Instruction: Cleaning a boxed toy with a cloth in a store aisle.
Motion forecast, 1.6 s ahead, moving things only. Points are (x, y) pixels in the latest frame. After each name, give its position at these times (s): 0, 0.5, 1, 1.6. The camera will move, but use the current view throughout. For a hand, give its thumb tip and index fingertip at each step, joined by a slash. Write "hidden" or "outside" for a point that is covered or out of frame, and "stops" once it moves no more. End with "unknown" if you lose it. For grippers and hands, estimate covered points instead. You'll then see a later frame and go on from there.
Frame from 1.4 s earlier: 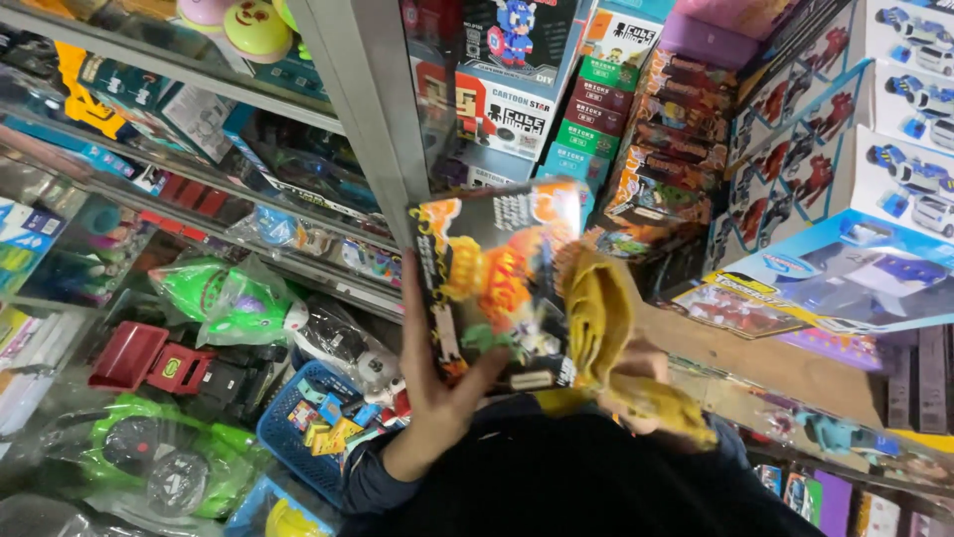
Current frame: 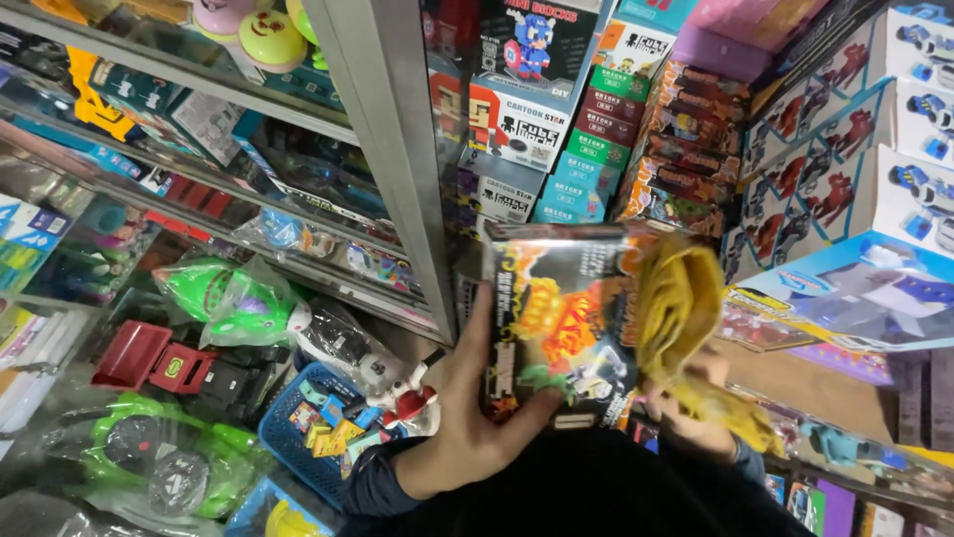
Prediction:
black and orange toy box: (566, 325) (498, 289) (548, 304) (528, 345)
yellow cloth: (686, 331) (624, 383) (662, 323) (639, 311)
left hand: (537, 378)/(456, 279) (520, 372)/(425, 273) (530, 362)/(444, 267) (474, 354)/(410, 233)
right hand: (648, 384)/(646, 388) (632, 367)/(631, 359) (600, 354)/(603, 342) (635, 342)/(650, 310)

